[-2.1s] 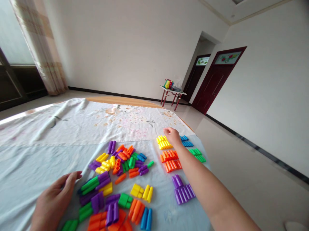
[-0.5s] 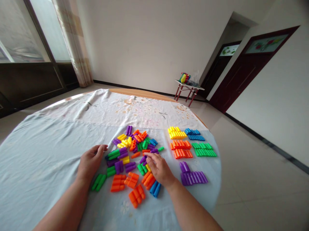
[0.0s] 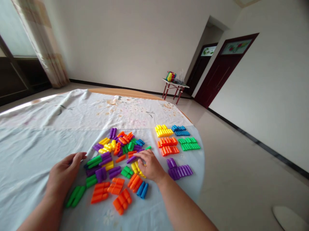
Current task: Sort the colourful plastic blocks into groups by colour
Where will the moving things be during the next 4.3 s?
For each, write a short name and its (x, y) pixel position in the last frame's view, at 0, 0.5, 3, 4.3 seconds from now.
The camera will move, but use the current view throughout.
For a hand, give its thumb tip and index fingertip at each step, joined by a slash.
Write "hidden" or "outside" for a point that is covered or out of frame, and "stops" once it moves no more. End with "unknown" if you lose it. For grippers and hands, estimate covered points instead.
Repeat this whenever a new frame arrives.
purple plastic block: (133, 159) (133, 161) (175, 173) (174, 173)
right hand: (139, 161)/(132, 155) (136, 164)/(130, 159) (175, 179)/(174, 173) (131, 157)/(125, 154)

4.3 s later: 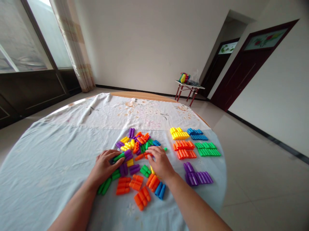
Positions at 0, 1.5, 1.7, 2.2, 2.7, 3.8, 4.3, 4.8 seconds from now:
purple plastic block: (124, 169) (145, 159) (146, 159) (147, 157) (148, 155) (189, 156) (197, 163) (196, 165)
green plastic block: (119, 157) (128, 163) stops
left hand: (124, 159)/(123, 155) (116, 153)/(116, 151) (116, 152)/(116, 151) (116, 152)/(116, 152) stops
right hand: (149, 155)/(145, 152) (146, 164)/(144, 154) (148, 159)/(145, 153) (146, 162)/(146, 152) (148, 161)/(148, 151) (193, 161)/(185, 150) (202, 168)/(192, 159) (203, 170)/(193, 159)

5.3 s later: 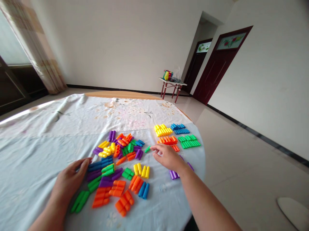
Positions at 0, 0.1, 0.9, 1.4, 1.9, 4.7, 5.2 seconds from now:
orange plastic block: (117, 151) (117, 151) (117, 151) (115, 159) (121, 158) (173, 140) (173, 140)
right hand: (155, 154)/(150, 149) (147, 155)/(143, 151) (125, 153)/(118, 144) (120, 156)/(118, 150) (124, 160)/(119, 158) (178, 148)/(173, 141) (138, 154)/(134, 149)

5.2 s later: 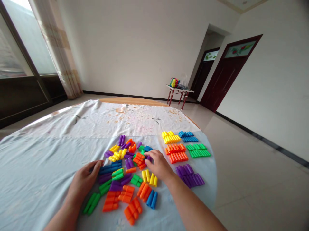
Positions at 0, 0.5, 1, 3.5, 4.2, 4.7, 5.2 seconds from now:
orange plastic block: (139, 158) (139, 158) (143, 164) (182, 144) stops
right hand: (147, 160)/(144, 155) (141, 162)/(140, 155) (153, 164)/(145, 163) (185, 148)/(178, 141) stops

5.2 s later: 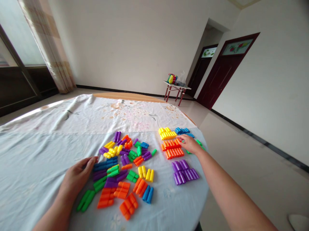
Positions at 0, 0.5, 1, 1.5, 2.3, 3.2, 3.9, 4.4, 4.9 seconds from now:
orange plastic block: (128, 144) (128, 144) (128, 145) (140, 152) (143, 161) (175, 140) (172, 142) stops
right hand: (181, 143)/(175, 138) (159, 140)/(153, 137) (130, 147)/(125, 143) (145, 151)/(141, 147) (143, 166)/(141, 156) (176, 143)/(170, 138) (158, 148)/(152, 145) (142, 162)/(138, 161) (132, 174)/(129, 173)

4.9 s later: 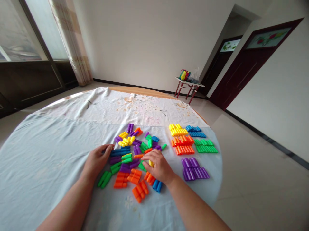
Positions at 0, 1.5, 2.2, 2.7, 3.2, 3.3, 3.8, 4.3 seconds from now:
orange plastic block: (135, 176) (152, 157) (177, 137) stops
right hand: (144, 163)/(141, 161) (155, 160)/(147, 157) (176, 142)/(174, 134) (177, 142)/(176, 135) (178, 141)/(175, 134) (179, 141)/(175, 136) (170, 142)/(168, 135) (150, 167)/(149, 163)

